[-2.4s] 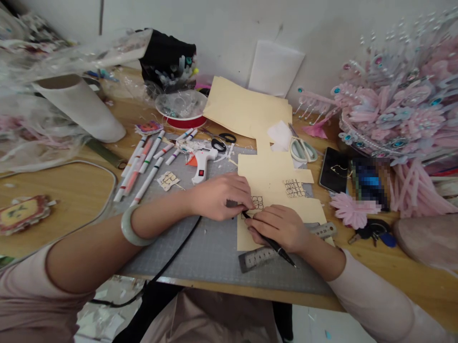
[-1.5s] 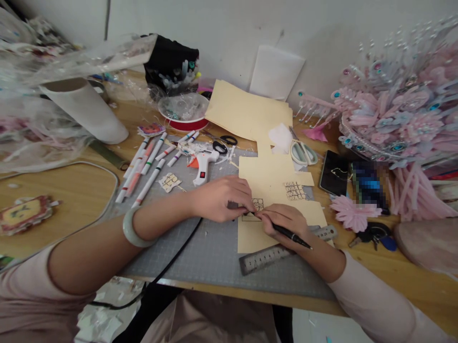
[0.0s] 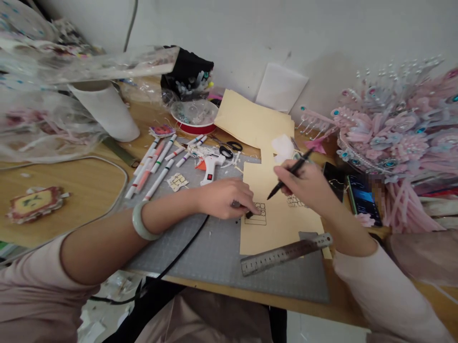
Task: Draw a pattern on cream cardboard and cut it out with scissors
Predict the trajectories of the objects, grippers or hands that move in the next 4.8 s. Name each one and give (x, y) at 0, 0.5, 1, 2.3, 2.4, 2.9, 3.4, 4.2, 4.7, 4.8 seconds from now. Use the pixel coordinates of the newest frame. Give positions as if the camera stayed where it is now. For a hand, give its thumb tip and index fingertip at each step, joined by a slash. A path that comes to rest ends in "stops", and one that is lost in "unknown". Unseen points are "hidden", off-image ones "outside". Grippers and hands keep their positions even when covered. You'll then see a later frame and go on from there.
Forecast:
black marker pen: (290, 174) (247, 183) (246, 184) (302, 203) (299, 204) (298, 207) (290, 232) (277, 246) (288, 221) (288, 221)
left hand: (245, 208)/(258, 219) (239, 208)/(257, 216) (240, 208)/(258, 214) (257, 208)/(262, 210) (259, 209)/(264, 210) (259, 210)/(263, 213) (261, 213)/(263, 217) stops
right hand: (274, 170)/(283, 184) (236, 187)/(243, 194) (237, 189)/(246, 194) (293, 192)/(296, 207) (290, 193)/(294, 208) (285, 198)/(290, 214) (274, 223)/(273, 232) (264, 231)/(258, 234) (272, 211)/(272, 222) (272, 212)/(271, 223)

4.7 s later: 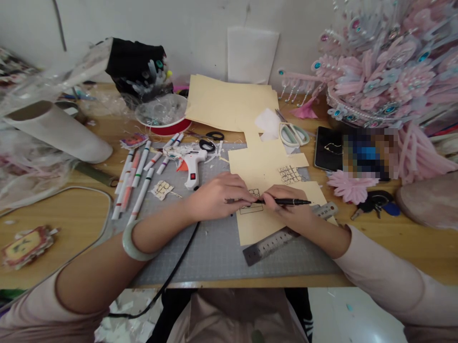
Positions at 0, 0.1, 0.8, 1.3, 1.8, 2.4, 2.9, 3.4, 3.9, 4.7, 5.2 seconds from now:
black marker pen: (282, 202) (282, 202) (286, 170) (237, 165) (234, 171) (237, 170) (285, 174) (309, 191) (302, 201) (297, 206) (291, 222)
left hand: (252, 202)/(256, 204) (252, 202)/(256, 204) (249, 201)/(258, 204) (236, 200)/(255, 202) (236, 200)/(254, 201) (238, 200)/(255, 202) (243, 202)/(256, 206) (250, 199)/(259, 200) stops
right hand: (264, 196)/(266, 207) (263, 197)/(266, 208) (275, 162)/(271, 176) (230, 174)/(241, 180) (229, 180)/(240, 185) (232, 177)/(243, 179) (273, 167)/(275, 181) (293, 181)/(293, 198) (283, 194)/(286, 210) (278, 198)/(283, 212) (270, 213)/(269, 215)

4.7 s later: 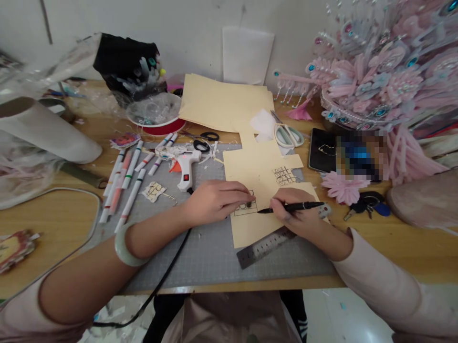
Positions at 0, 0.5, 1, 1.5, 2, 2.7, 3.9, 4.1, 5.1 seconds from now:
black marker pen: (291, 208) (285, 225) (276, 236) (273, 236) (270, 236) (287, 205) (248, 167) (235, 169) (234, 173)
right hand: (272, 200)/(277, 214) (264, 215)/(263, 218) (255, 223)/(254, 223) (253, 224)/(251, 223) (253, 223)/(251, 222) (269, 197)/(267, 209) (238, 167)/(250, 178) (227, 177)/(240, 183) (229, 178)/(239, 182)

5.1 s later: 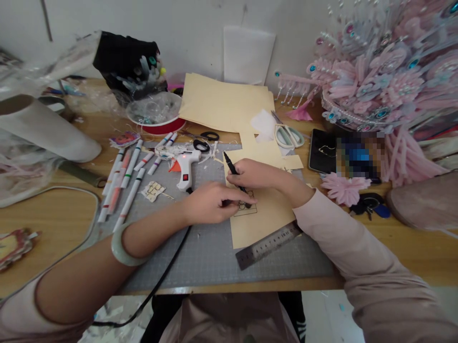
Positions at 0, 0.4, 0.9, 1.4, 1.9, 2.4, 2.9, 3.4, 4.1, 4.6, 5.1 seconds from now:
black marker pen: (234, 173) (266, 159) (302, 189) (291, 190) (288, 197) (289, 220) (280, 228) (290, 216) (295, 205) stops
black pen cap: (233, 203) (233, 205) hidden hidden hidden hidden hidden hidden (225, 200) stops
left hand: (235, 203)/(253, 203) (245, 202)/(258, 205) (250, 202)/(258, 201) (252, 203)/(262, 204) (255, 204)/(262, 203) (254, 202)/(261, 203) (253, 203)/(260, 202) (252, 203)/(260, 203) (237, 202)/(244, 202) stops
right hand: (228, 178)/(239, 182) (253, 156)/(258, 171) (289, 180)/(288, 196) (277, 184)/(276, 198) (273, 192)/(270, 204) (270, 213)/(264, 217) (266, 218)/(259, 220) (273, 206)/(270, 215) (279, 197)/(273, 208) stops

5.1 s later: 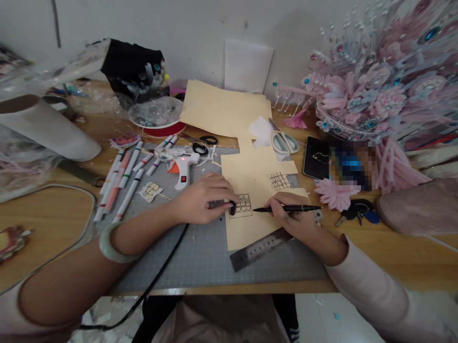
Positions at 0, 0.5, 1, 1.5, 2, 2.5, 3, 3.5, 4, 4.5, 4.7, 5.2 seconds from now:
black marker pen: (287, 209) (286, 209) (284, 222) (258, 243) (260, 242) (263, 231) (279, 216) (227, 172) (217, 177) (217, 179) (216, 179) (220, 175)
left hand: (232, 204)/(240, 206) (232, 204)/(240, 207) (234, 210)/(239, 217) stops
right hand: (272, 201)/(267, 212) (271, 201)/(267, 213) (267, 214)/(260, 223) (240, 236)/(235, 232) (245, 233)/(238, 233) (249, 227)/(239, 224) (261, 208)/(254, 216) (216, 182)/(231, 189) (214, 189)/(223, 192) (219, 193)/(226, 192) (219, 194)/(227, 191) (216, 187)/(226, 189)

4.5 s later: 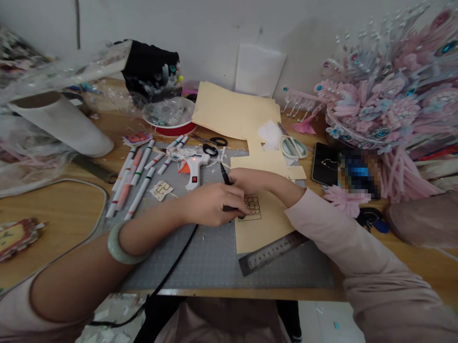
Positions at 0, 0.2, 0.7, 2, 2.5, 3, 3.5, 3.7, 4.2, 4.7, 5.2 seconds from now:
black marker pen: (228, 181) (227, 181) (231, 178) (294, 206) (282, 241) (274, 244) (279, 241) (280, 235) (282, 233) (295, 199) (240, 178)
right hand: (229, 195)/(237, 194) (229, 196)/(238, 193) (227, 189)/(237, 192) (280, 198)/(282, 213) (264, 230)/(259, 233) (257, 235)/(252, 233) (262, 231)/(256, 232) (267, 228)/(258, 228) (267, 225)/(258, 229) (280, 192)/(274, 206) (230, 187)/(242, 195)

